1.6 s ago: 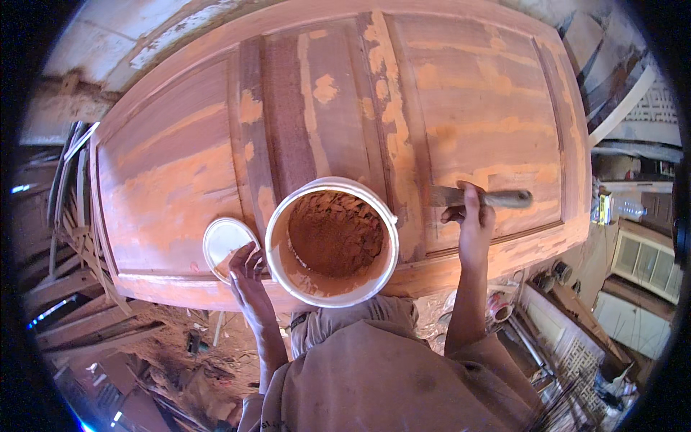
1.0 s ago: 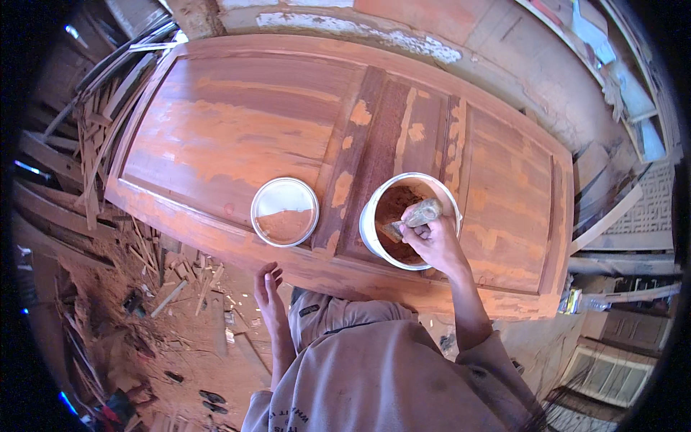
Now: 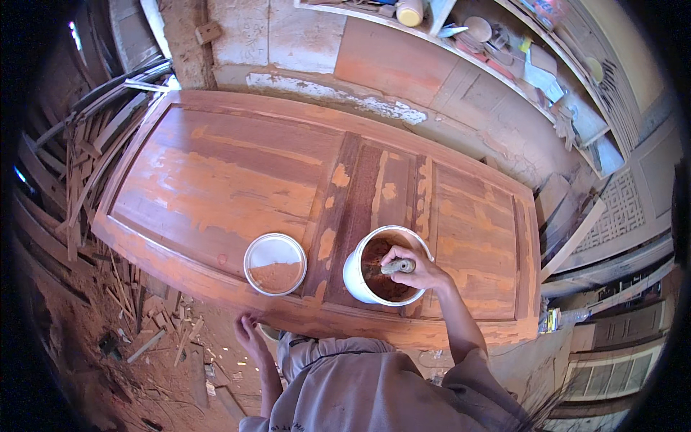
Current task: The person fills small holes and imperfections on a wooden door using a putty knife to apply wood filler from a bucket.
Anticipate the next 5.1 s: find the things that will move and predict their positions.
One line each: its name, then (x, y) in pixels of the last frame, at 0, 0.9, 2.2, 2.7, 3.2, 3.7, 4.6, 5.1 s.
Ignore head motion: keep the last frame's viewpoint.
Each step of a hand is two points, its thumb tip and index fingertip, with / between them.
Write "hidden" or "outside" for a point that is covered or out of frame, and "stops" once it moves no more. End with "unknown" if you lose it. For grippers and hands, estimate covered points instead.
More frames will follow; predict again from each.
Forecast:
metal putty knife with worn handle: (393, 267) (394, 266) (396, 266) (407, 252) (405, 260) (418, 255) (475, 247) (450, 257)
white bucket of wood filler: (387, 266) (387, 266) (387, 266) (387, 266) (387, 266) (387, 266) (366, 268) (367, 190)
left hand: (245, 318)/(248, 313) (215, 331)/(219, 329) (301, 345)/(294, 337) (317, 380)/(315, 377) (360, 403)/(357, 403) (360, 381)/(351, 380) (398, 301)/(371, 289) (393, 218)/(366, 184)
right hand: (394, 278)/(388, 267) (395, 276)/(388, 267) (390, 254)/(384, 249) (393, 243)/(386, 239) (422, 257)/(417, 249) (441, 242)/(431, 242) (486, 244)/(481, 241) (452, 253)/(451, 251)

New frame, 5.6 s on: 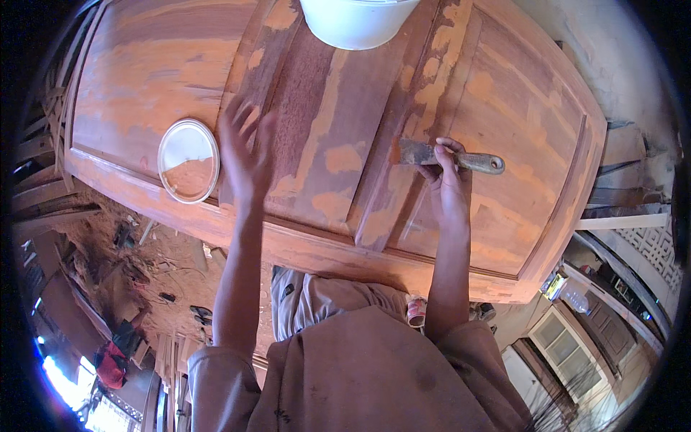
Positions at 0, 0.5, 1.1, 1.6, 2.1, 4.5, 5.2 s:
metal putty knife with worn handle: (447, 158) (474, 192) (486, 181) (497, 168) (472, 178) (500, 175) (495, 173)
left hand: (272, 116)/(241, 97) (362, 255)/(347, 222) (385, 223)/(352, 197) (390, 220)/(351, 198) (296, 252)/(267, 249) (396, 197)/(360, 177) (393, 192)/(365, 158)
right hand: (442, 146)/(442, 141) (479, 183)/(470, 179) (496, 172)/(485, 169) (505, 161)/(496, 154) (478, 173)/(468, 157) (498, 170)/(499, 161) (494, 168)/(495, 157)

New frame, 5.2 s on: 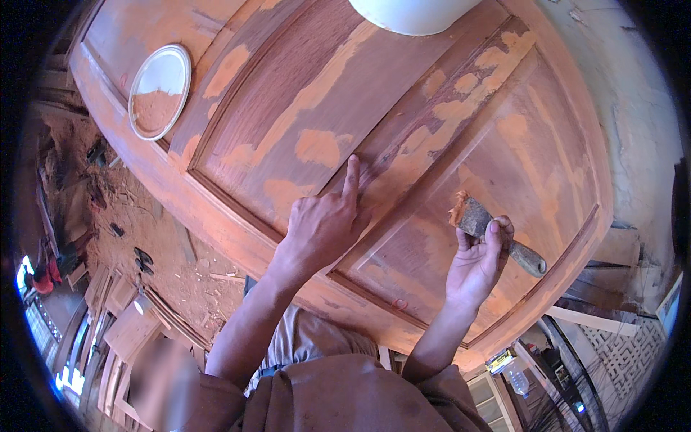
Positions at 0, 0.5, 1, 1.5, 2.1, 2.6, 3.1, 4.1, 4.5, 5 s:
metal putty knife with worn handle: (497, 234) (506, 246) (504, 238) (494, 99) (427, 58) (380, 83) (494, 99) (410, 340) (405, 359) (361, 381)
white bucket of wood filler: (412, 13) (412, 13) (412, 13) (412, 13) (412, 13) (412, 13) (412, 13) (412, 13) outside outside
left hand: (367, 211)/(350, 159) (393, 171)/(379, 120) (400, 153)/(389, 107) (123, 159)/(121, 155) (135, 130)/(125, 131) (133, 131)/(126, 132) (133, 132)/(125, 134) outside outside unknown
right hand: (499, 228)/(503, 216) (505, 235)/(508, 230) (500, 222)/(502, 213) (476, 76)/(469, 70) (422, 64)/(427, 73) (392, 72)/(402, 65) (477, 76)/(467, 76) (409, 320)/(413, 302) (406, 343)/(411, 327) (368, 373)/(374, 352)

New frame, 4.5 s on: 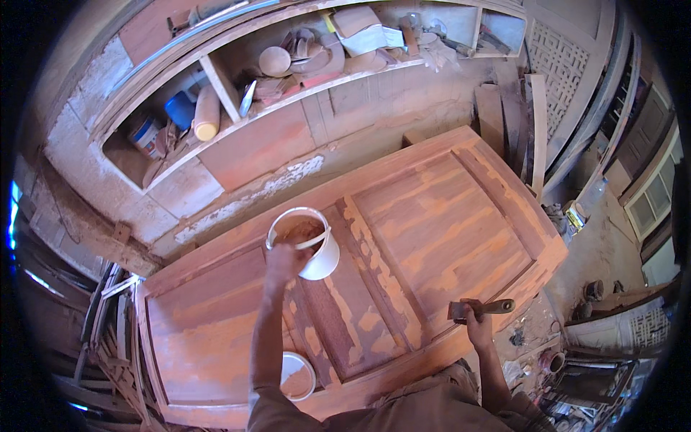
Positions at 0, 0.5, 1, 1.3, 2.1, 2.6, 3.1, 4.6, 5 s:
metal putty knife with worn handle: (480, 309) (489, 337) (455, 317) (415, 274) (367, 241) (374, 241) (377, 232) (335, 255) (366, 236)
white bucket of wood filler: (303, 242) (288, 293) (225, 349) (215, 342) (213, 350) stops
left hand: (311, 256)/(301, 247) (250, 249)/(244, 263) (186, 326)/(190, 343) (209, 344)/(202, 340) (278, 408)/(268, 411) stops
right hand: (467, 307)/(462, 303) (479, 331)/(472, 326) (437, 318)/(432, 313) (396, 278)/(394, 276) (359, 249)/(361, 247) (363, 248)/(365, 248) (365, 238)/(365, 238) (341, 254)/(347, 252) (350, 242)/(351, 240)

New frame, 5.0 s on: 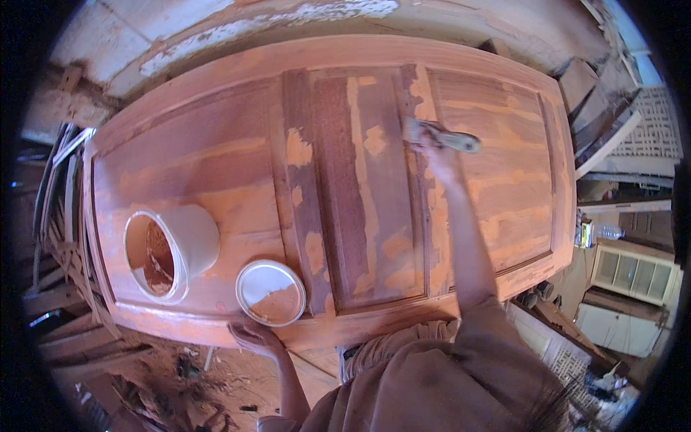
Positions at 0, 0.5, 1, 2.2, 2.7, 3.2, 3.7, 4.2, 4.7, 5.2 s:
metal putty knife with worn handle: (441, 136) (431, 139) (427, 139) (436, 129) (428, 122) (365, 134) (437, 123) (418, 118) (437, 129) (428, 114)
right hand: (418, 133)/(415, 129) (414, 143)/(421, 145) (409, 145)/(416, 146) (416, 133)/(415, 131) (414, 123)/(418, 124) (379, 132)/(383, 132) (419, 122)/(419, 123) (402, 129)/(411, 128) (417, 128)/(414, 128) (414, 118)/(416, 118)

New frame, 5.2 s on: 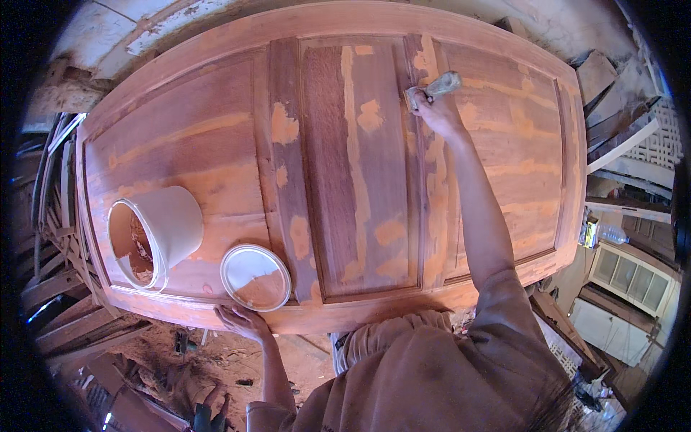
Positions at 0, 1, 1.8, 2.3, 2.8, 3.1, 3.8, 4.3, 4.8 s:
metal putty knife with worn handle: (433, 90) (430, 105) (440, 89) (360, 95) (434, 85) (404, 73) (448, 88) (431, 86) (454, 74)
right hand: (416, 93)/(419, 93) (412, 106)/(414, 111) (417, 90)/(419, 94) (368, 92)/(375, 98) (416, 84)/(420, 87) (397, 83)/(412, 85) (428, 81)/(425, 86) (413, 86)/(415, 87) (433, 68)/(425, 69)

